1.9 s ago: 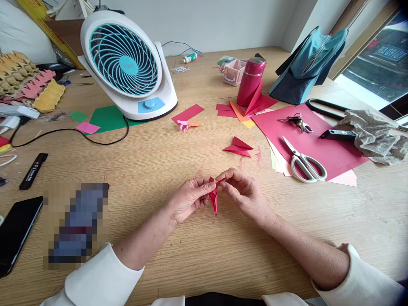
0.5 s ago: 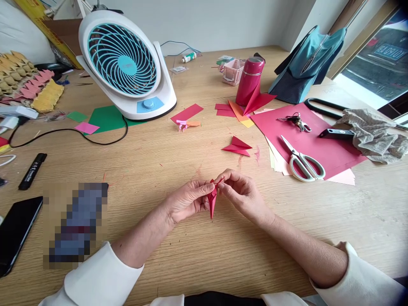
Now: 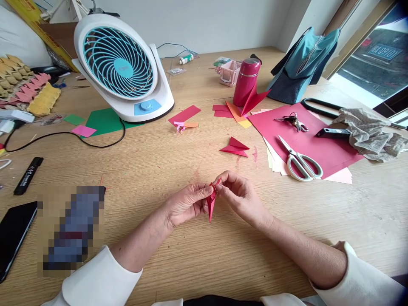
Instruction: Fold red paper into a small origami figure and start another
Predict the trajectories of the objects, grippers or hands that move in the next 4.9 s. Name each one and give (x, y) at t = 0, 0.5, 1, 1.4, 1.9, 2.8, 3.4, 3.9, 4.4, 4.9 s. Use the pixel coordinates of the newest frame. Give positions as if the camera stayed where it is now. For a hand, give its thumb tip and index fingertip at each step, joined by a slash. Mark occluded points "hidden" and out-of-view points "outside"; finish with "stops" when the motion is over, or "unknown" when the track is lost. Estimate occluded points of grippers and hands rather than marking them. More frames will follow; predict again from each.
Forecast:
small red origami figure: (212, 200) (212, 200) (212, 198) (212, 197) (211, 196) (209, 190) (210, 195) (211, 191) stops

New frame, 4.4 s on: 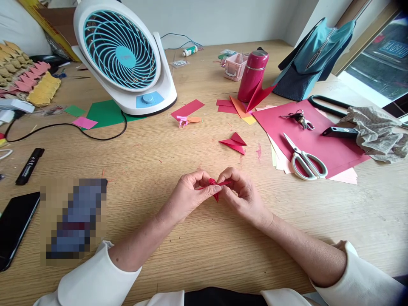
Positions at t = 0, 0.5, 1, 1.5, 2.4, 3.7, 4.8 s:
left hand: (223, 186)/(216, 190) (223, 187)/(215, 192) (224, 190)/(216, 193) (216, 183)/(213, 186) stops

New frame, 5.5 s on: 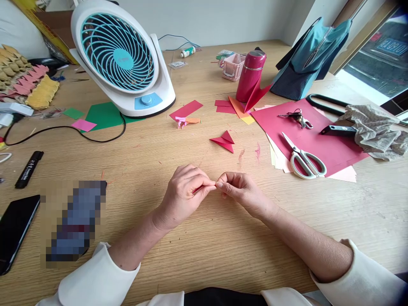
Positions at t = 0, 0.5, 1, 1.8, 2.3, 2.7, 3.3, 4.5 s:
right hand: (214, 185)/(220, 191) (218, 183)/(217, 185) (221, 186)/(216, 188) (223, 186)/(219, 191) (212, 190)/(213, 195) (215, 189)/(215, 194) (211, 191)/(216, 196) (209, 188)/(214, 191)

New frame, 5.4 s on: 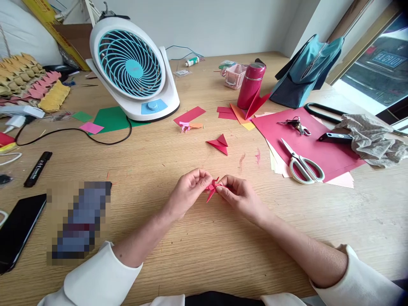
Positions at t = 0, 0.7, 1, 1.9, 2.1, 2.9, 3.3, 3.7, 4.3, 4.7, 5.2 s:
small red origami figure: (212, 188) (218, 195) (212, 182) (213, 187) (214, 191) (214, 193) (215, 193) (215, 194) (213, 194) (212, 189) (213, 187)
left hand: (211, 176)/(211, 182) (221, 198)/(218, 197) (216, 181)/(210, 184) (219, 185)/(214, 188) (220, 187)/(216, 191) (218, 186)/(216, 189) (221, 188)/(216, 192) (221, 187)/(216, 191) (221, 185)/(214, 192) (219, 187)/(217, 191) (217, 187)/(218, 190)
right hand: (213, 187)/(218, 193) (219, 196)/(217, 202) (220, 180)/(213, 188) (218, 183)/(218, 184) (219, 183)/(218, 178) (221, 184)/(218, 181) (220, 184)/(219, 185) (219, 186)/(219, 188) (220, 187)/(221, 190) (220, 186)/(221, 189) (220, 183)/(221, 191)

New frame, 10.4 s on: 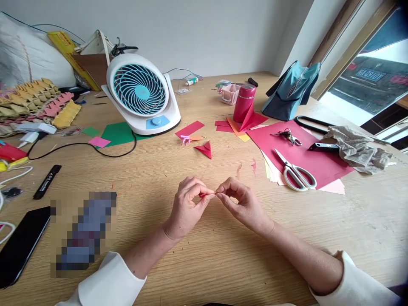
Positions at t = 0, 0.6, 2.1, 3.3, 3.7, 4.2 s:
left hand: (212, 193)/(213, 197) (215, 195)/(215, 201) (215, 189)/(213, 179) (216, 192)/(212, 190) (218, 194)/(213, 195) (217, 194)/(211, 201)

